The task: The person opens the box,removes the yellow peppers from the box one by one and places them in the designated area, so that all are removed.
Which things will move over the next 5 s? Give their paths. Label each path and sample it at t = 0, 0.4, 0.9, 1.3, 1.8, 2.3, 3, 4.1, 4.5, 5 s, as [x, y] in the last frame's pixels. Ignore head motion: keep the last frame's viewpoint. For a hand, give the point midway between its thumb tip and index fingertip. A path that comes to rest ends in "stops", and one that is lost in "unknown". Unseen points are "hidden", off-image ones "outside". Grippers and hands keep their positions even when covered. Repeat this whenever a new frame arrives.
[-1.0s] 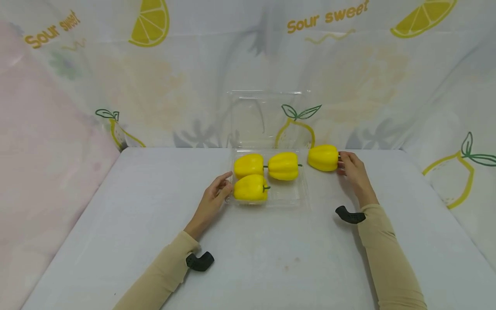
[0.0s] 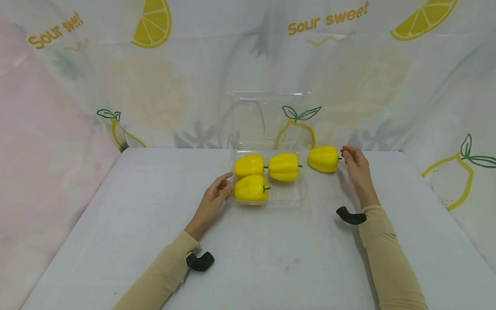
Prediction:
right hand: [341, 148] [340, 145] [334, 143] [325, 144] [316, 147] [305, 152] [293, 159] [284, 166] stops

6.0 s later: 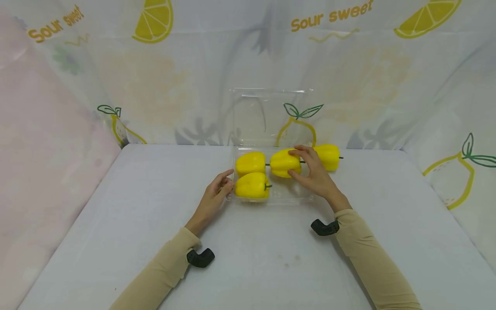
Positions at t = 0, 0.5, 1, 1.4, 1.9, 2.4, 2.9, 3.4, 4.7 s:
yellow bell pepper: [285, 164] [287, 161] [291, 158] [295, 154] [302, 152] [311, 147] [320, 144] [325, 144] [344, 142]
right hand: [285, 163] [287, 161] [292, 156] [297, 153] [306, 146] [318, 141] [325, 139] [330, 138] [352, 134]

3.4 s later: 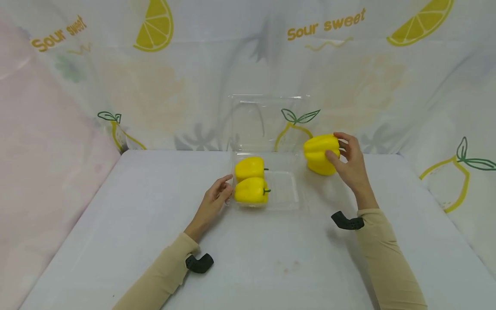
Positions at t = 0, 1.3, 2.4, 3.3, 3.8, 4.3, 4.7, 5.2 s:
yellow bell pepper: [322, 148] [341, 146] [354, 147] [362, 153] [362, 155] [360, 158] [358, 160] [357, 163]
right hand: [327, 142] [348, 138] [361, 139] [372, 143] [371, 146] [368, 149] [367, 152] [365, 155]

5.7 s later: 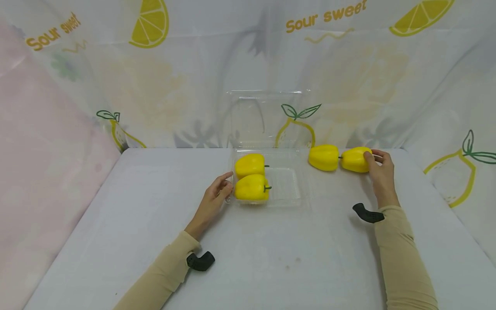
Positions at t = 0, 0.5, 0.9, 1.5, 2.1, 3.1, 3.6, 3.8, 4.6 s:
right hand: [367, 150] [365, 151] [365, 151] [376, 148] [370, 140] [337, 143] [327, 144] [322, 145] [302, 155]

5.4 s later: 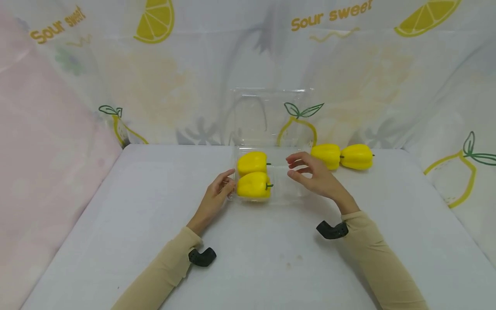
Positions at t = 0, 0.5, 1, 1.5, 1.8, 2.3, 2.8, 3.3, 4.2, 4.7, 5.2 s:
yellow bell pepper: [253, 186] [253, 186] [253, 186] [253, 186] [253, 186] [254, 183] [255, 181] [258, 180] [262, 180] [267, 179] [274, 178]
right hand: [284, 168] [271, 178] [260, 184] [257, 183] [256, 184] [258, 178] [260, 176] [263, 175] [269, 175] [275, 176] [281, 174]

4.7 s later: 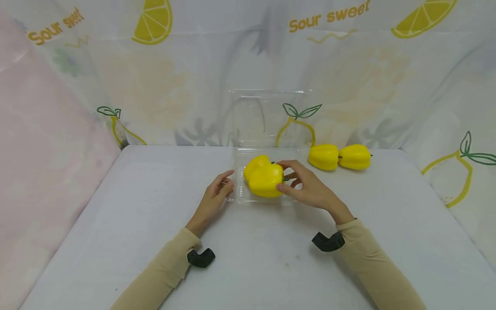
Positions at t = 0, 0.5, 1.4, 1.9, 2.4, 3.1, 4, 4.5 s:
yellow bell pepper: [266, 180] [272, 178] [283, 175] [291, 172] [298, 168] [310, 164] [321, 161] [325, 162]
right hand: [273, 176] [279, 174] [291, 171] [300, 168] [307, 165] [318, 161] [330, 158] [334, 159]

